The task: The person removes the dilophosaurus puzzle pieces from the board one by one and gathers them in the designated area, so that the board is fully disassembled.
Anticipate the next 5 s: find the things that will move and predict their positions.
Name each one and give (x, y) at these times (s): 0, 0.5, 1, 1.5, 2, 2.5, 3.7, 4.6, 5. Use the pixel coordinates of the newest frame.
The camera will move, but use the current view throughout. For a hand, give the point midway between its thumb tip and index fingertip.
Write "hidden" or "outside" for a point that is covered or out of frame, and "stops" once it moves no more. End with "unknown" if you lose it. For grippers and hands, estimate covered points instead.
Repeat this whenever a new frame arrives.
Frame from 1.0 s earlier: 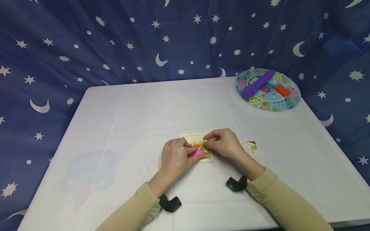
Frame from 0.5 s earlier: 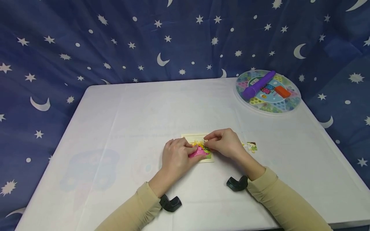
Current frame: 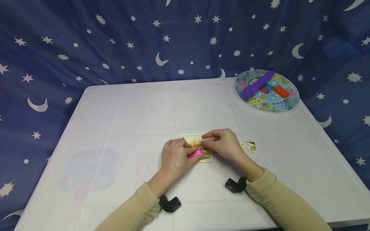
yellow and green puzzle piece: (204, 146) (204, 147) (204, 147) (204, 147) (204, 147) (202, 144) (244, 151) (254, 160) (254, 160)
right hand: (202, 141) (203, 142) (198, 141) (204, 142) (204, 142) (200, 146) (247, 146) (256, 151) (225, 145)

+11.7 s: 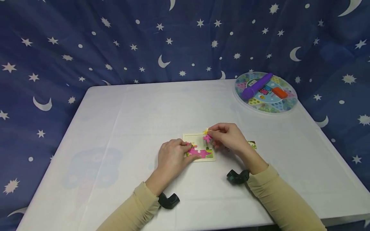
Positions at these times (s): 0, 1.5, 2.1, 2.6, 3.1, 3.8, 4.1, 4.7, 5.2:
pink and yellow puzzle piece: (207, 137) (242, 158) stops
right hand: (207, 132) (243, 154) (238, 151) (206, 146) (207, 151) (193, 145) (191, 148) stops

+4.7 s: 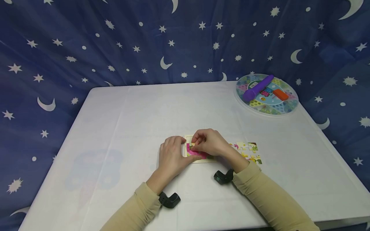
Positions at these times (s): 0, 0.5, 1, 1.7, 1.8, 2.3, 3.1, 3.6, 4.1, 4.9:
pink and green edge puzzle piece: (191, 147) (191, 147) (191, 146) (191, 149) (191, 150) (191, 146) (192, 145) (192, 146) (192, 147) (208, 146)
right hand: (192, 147) (191, 147) (191, 146) (192, 149) (192, 151) (191, 144) (192, 144) (192, 143) (192, 144) (207, 142)

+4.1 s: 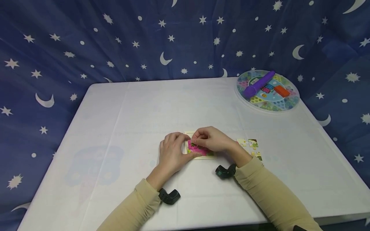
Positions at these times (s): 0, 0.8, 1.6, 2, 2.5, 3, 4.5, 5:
pink and green edge puzzle piece: (192, 144) (208, 143) (232, 156) (232, 155) hidden hidden (232, 155) (232, 155)
green and pink corner puzzle piece: (210, 153) (210, 153) (210, 153) (210, 153) (210, 152) (211, 152) (222, 147) (238, 154)
right hand: (192, 142) (207, 139) (233, 152) (233, 150) (209, 149) (208, 152) (218, 144) (235, 149)

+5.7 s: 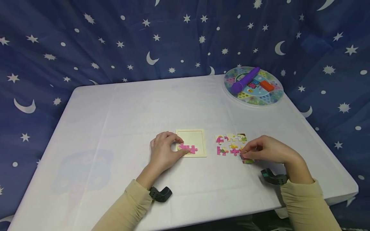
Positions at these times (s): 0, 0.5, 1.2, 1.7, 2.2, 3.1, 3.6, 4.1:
pink puzzle piece: (193, 150) (193, 150) (193, 150) (192, 150) (192, 149) (190, 149) (185, 147) (185, 150)
right hand: (242, 156) (250, 157) (243, 150) (195, 147) (192, 150) (192, 150) (183, 148) (177, 151)

